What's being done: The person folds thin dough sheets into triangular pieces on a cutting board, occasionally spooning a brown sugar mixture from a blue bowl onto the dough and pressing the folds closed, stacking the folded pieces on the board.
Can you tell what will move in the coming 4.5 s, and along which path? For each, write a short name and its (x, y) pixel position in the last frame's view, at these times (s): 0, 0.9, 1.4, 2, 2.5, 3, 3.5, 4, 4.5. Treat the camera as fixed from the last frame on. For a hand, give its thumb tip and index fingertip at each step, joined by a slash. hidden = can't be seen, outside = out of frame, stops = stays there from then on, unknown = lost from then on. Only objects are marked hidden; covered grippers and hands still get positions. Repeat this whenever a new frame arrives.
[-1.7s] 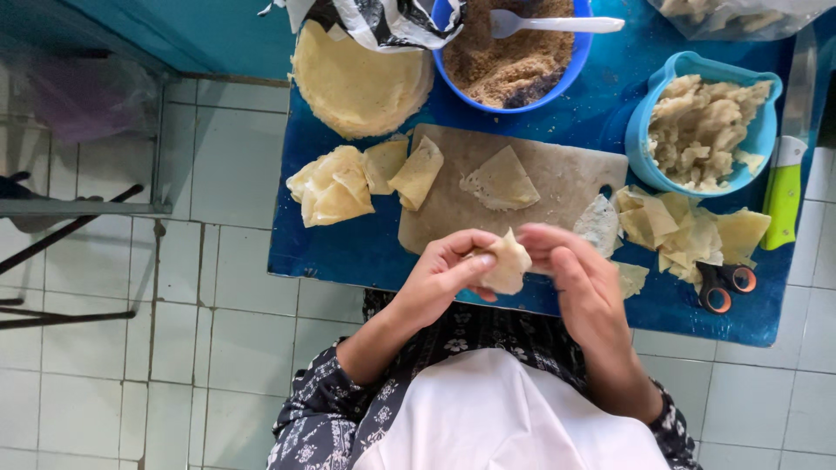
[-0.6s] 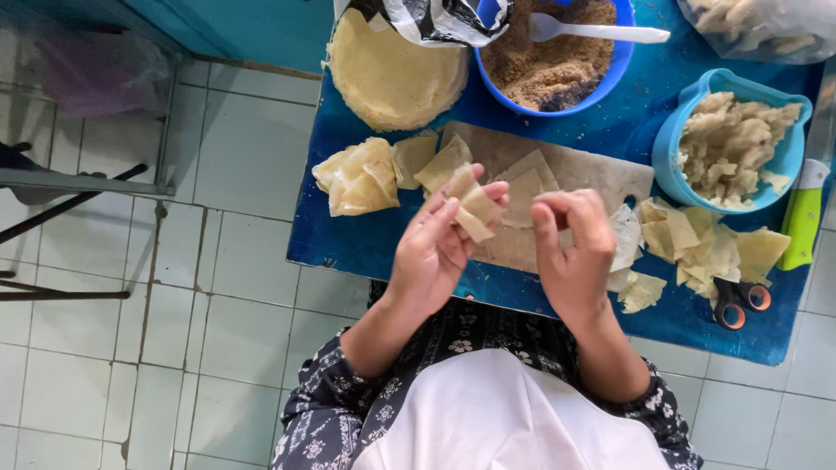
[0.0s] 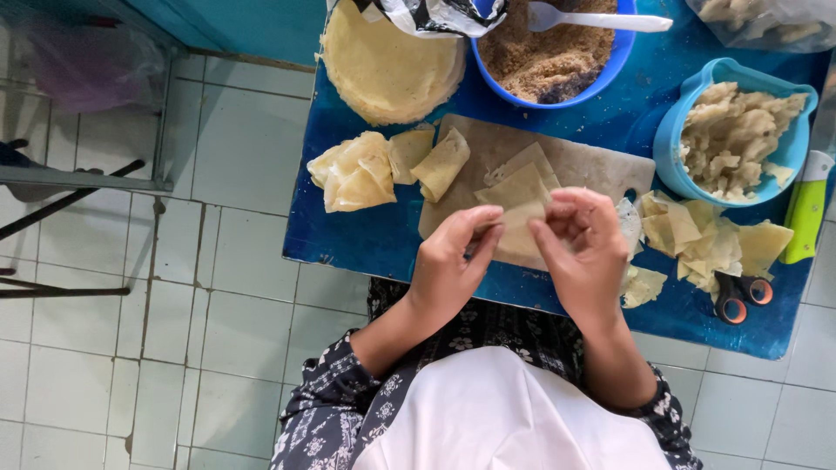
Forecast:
thin yellow dough sheet: (520, 225) (494, 210) (500, 208) (507, 206) stops
yellow triangular dough sheet: (441, 163) (451, 155) (501, 214) (540, 228) (559, 247) (550, 248) (517, 265) (546, 302) hidden
yellow triangular dough sheet: hidden hidden hidden hidden hidden hidden hidden (461, 317) (507, 279)
left hand: (497, 231)/(494, 211) (451, 167)/(438, 166) (484, 222)/(479, 181) (534, 248)/(528, 233) (542, 272)/(547, 248) (543, 279)/(551, 265) (525, 293)/(529, 280) (442, 275)/(447, 261) (500, 275)/(495, 262)
right hand: (533, 228)/(557, 198) (497, 205)/(501, 190) (529, 198)/(519, 195) (538, 252)/(543, 233) (570, 239)/(577, 234) (568, 275)/(574, 260) (544, 285)/(543, 269) (595, 292)/(577, 280) (537, 283)/(538, 274)

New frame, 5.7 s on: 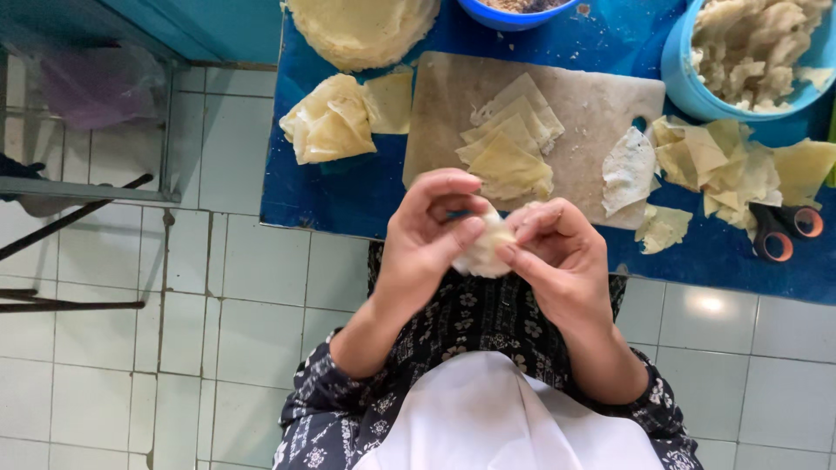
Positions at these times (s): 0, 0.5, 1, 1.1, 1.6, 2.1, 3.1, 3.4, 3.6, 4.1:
yellow triangular dough sheet: (486, 248) (482, 250) (489, 256) (494, 265) (505, 225) (502, 180) stops
whitish dough sheet: (628, 170) (628, 170) (628, 170) (628, 170) (628, 170) (628, 170) (621, 156) (641, 206) (599, 228) (609, 231)
left hand: (479, 223)/(468, 175) (456, 217)/(478, 210) (495, 255)/(490, 241) (486, 264)/(478, 253) (488, 230)/(481, 225) (485, 188)/(469, 195) (552, 218)/(554, 209) (600, 231)/(615, 197) (581, 202)/(593, 190) (595, 224)/(614, 186)
right hand: (503, 246)/(521, 235) (520, 242)/(527, 199) (514, 261)/(516, 249) (517, 268)/(520, 254) (536, 225)/(559, 187) (527, 181)/(536, 141) (614, 184)/(624, 188) (682, 210)/(672, 200) (629, 238)/(612, 224) (586, 236)/(592, 206)

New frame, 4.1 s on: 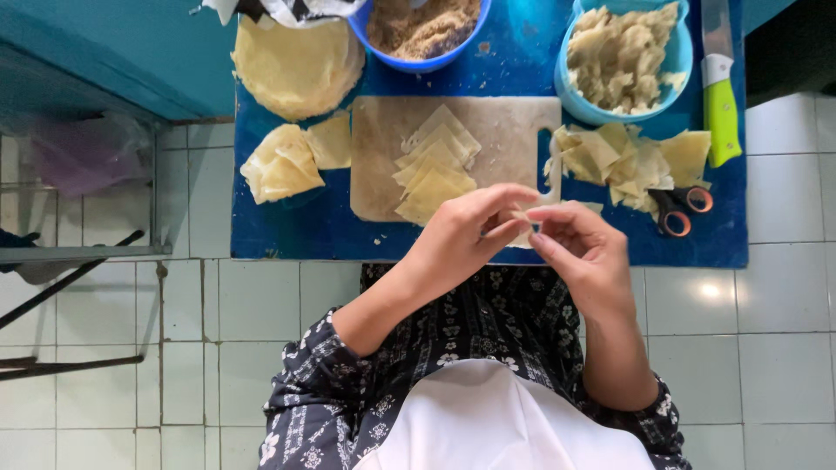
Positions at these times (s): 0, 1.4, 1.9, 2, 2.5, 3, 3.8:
whitish dough sheet: (524, 227) (539, 155) (539, 155) (539, 155) (539, 155) (539, 155) hidden
small torn dough scrap: (589, 208) (595, 223) (594, 208) (594, 205) (594, 205) (594, 205) hidden
pale thin dough sheet: hidden hidden hidden hidden (631, 167) (566, 191) (519, 191)
left hand: (527, 224)/(536, 189) (583, 239)/(588, 206) (544, 259)/(551, 243) (546, 254)/(553, 240) (583, 192)/(583, 150) (544, 203)/(556, 164) (510, 220)/(504, 207)
right hand: (530, 236)/(531, 209) (616, 239)/(620, 228) (599, 213)/(608, 204) (596, 193)/(608, 177) (634, 179)/(620, 180) (599, 185)/(587, 187) (527, 193)/(537, 190)

